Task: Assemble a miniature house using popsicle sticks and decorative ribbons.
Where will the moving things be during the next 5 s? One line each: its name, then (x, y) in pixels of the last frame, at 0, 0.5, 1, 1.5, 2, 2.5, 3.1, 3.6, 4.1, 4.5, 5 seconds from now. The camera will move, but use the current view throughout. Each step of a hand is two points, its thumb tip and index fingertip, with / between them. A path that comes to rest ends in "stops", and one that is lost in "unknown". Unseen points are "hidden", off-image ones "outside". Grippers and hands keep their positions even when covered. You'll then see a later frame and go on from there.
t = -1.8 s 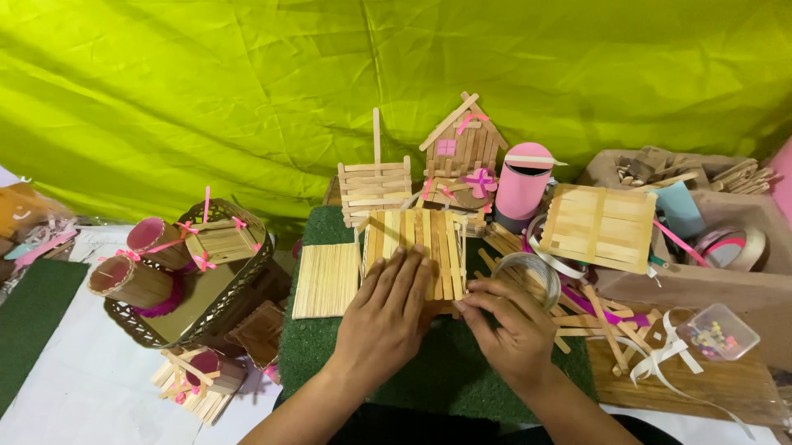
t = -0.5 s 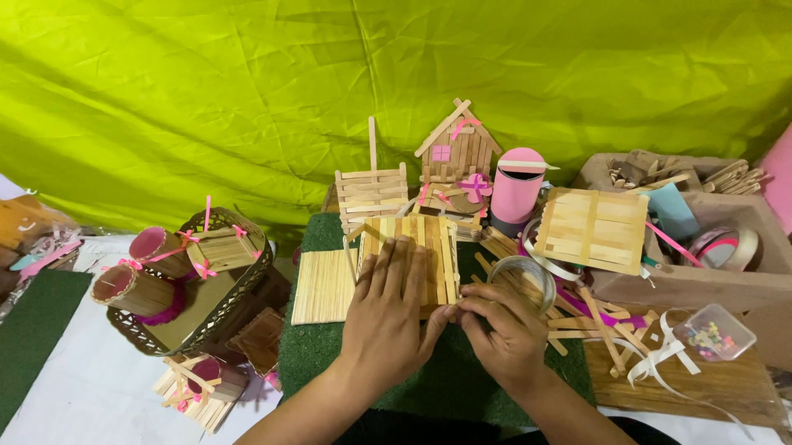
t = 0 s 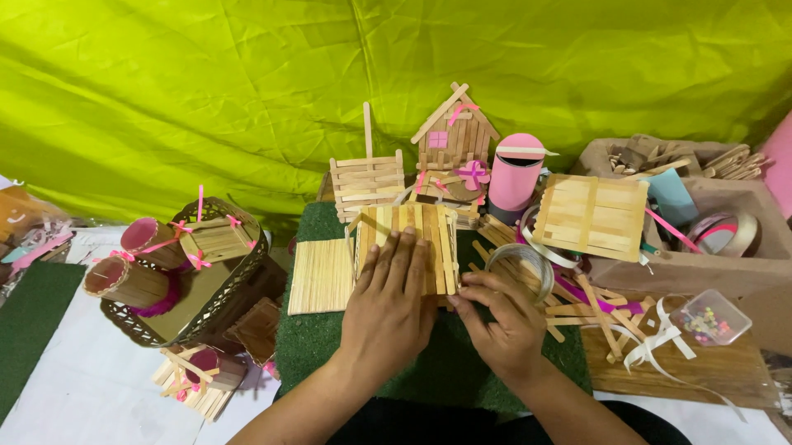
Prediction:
unfinished popsicle stick house: (405, 252) (402, 251) (404, 248) (403, 246) (409, 239) (408, 243) (410, 243) (411, 244) (423, 242) (426, 236) (434, 242)
left hand: (435, 293)/(423, 241) (436, 299)/(445, 268) (400, 319)/(399, 310) (366, 298)/(362, 289) (367, 293)/(358, 279) (371, 333)/(356, 324) (411, 282)/(424, 265) (414, 277)/(415, 261) (429, 283)/(429, 289) (425, 275)/(437, 278) (428, 290)/(446, 290)
right hand: (453, 294)/(462, 290) (454, 296)/(458, 290) (442, 302)/(462, 276) (447, 297)/(459, 300) (452, 280)/(458, 276) (450, 282)/(458, 278) (452, 282)/(462, 283) (454, 286)/(466, 283) (447, 307)/(469, 296) (435, 315)/(442, 297) (418, 294)/(441, 309)

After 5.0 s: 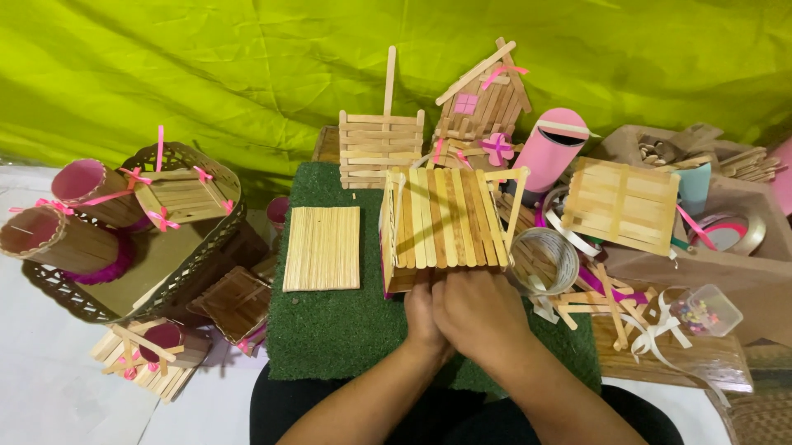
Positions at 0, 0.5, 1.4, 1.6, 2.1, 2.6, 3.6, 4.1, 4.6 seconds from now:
left hand: (429, 276)/(447, 276) (435, 280)/(448, 279) (445, 275)/(450, 271) (446, 279)/(447, 276) (437, 271)/(443, 268) (434, 277)/(440, 272) (437, 276)/(447, 273) (437, 275)/(443, 271) (438, 273)/(443, 260)
right hand: (434, 286)/(454, 301) (433, 294)/(456, 304) (434, 281)/(453, 298) (434, 283)/(453, 300) (443, 285)/(455, 280) (439, 290)/(451, 289) (436, 285)/(451, 284) (435, 289)/(449, 289) (447, 291)/(451, 277)

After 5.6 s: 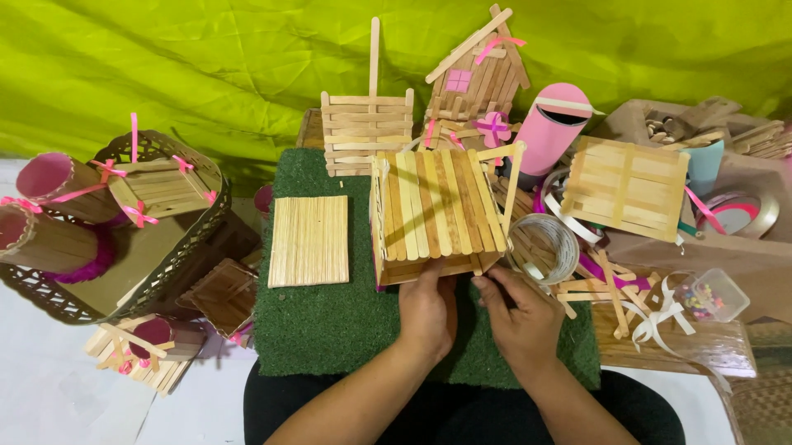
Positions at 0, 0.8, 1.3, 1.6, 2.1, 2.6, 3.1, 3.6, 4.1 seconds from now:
left hand: (443, 261)/(444, 242) (451, 268)/(457, 257) (456, 270)/(462, 255) (453, 268)/(466, 266) (458, 276)/(463, 265) (450, 273)/(455, 260) (454, 248)/(445, 244) (456, 244)/(444, 243) (430, 257)/(431, 248)

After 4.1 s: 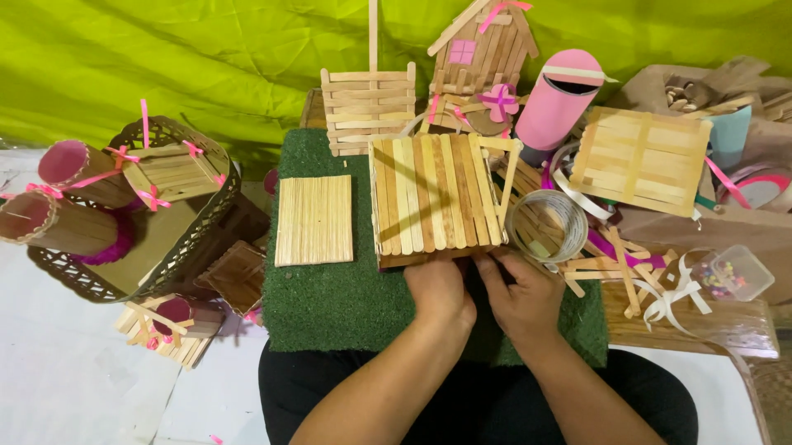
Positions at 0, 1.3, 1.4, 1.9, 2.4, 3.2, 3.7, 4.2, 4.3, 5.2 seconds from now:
left hand: (432, 237)/(434, 229) (433, 237)/(446, 242) (440, 278)/(435, 266) (428, 263)/(437, 237) (423, 223)/(427, 205) (428, 223)/(429, 220) (432, 223)/(439, 225) (446, 235)/(451, 238) (448, 228)/(453, 236) (431, 245)/(435, 252)
right hand: (482, 251)/(481, 250) (474, 249)/(472, 252) (471, 254)/(471, 248) (464, 257)/(471, 247) (467, 248)/(472, 241) (469, 249)/(469, 248) (470, 252)/(470, 244) stops

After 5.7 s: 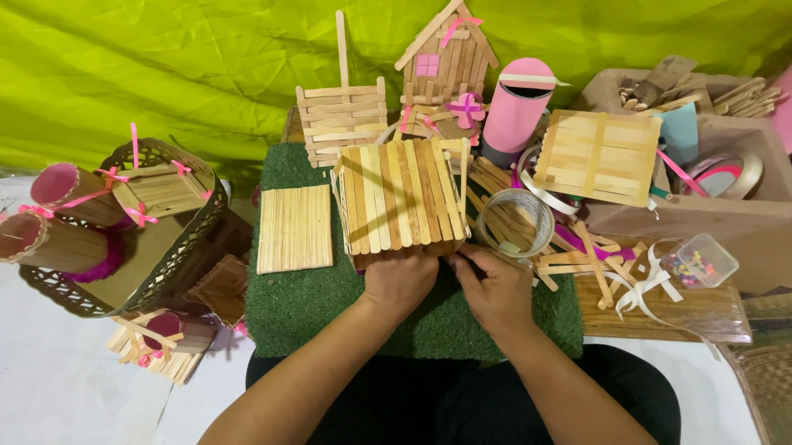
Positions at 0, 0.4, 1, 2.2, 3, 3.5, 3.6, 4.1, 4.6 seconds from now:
left hand: (415, 249)/(419, 251) (416, 237)/(422, 233) (402, 235)/(410, 232) (438, 286)/(423, 269) (393, 231)/(406, 222) (392, 239)/(399, 223) (392, 241)/(398, 226) (396, 229)/(396, 229) (392, 219)/(404, 218)

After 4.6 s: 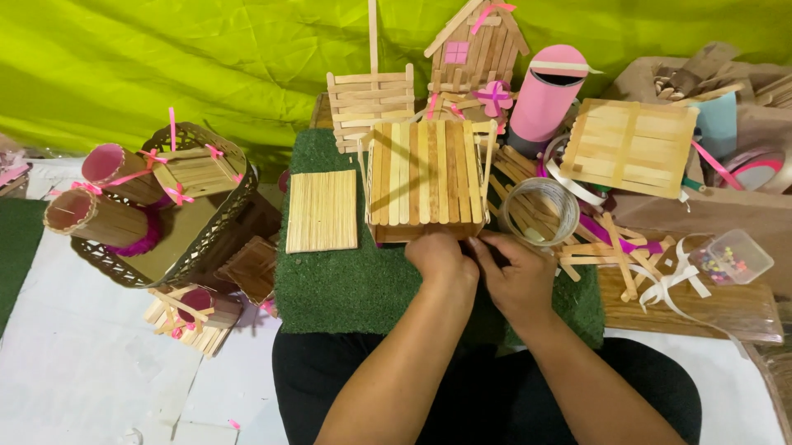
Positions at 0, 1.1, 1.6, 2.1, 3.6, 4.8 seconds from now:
unfinished popsicle stick house: (426, 180) (436, 187) (435, 190) (434, 186) (445, 198) (449, 189)
left hand: (412, 209)/(423, 209) (447, 226)/(457, 206) (451, 198)/(442, 223) (444, 205)/(446, 221) (453, 241)/(450, 222) (450, 229)/(473, 221)
right hand: (471, 236)/(474, 232) (482, 236)/(485, 241) (479, 240)/(483, 243) (482, 240)/(480, 242) (483, 259)/(489, 248) (474, 283)/(473, 257)

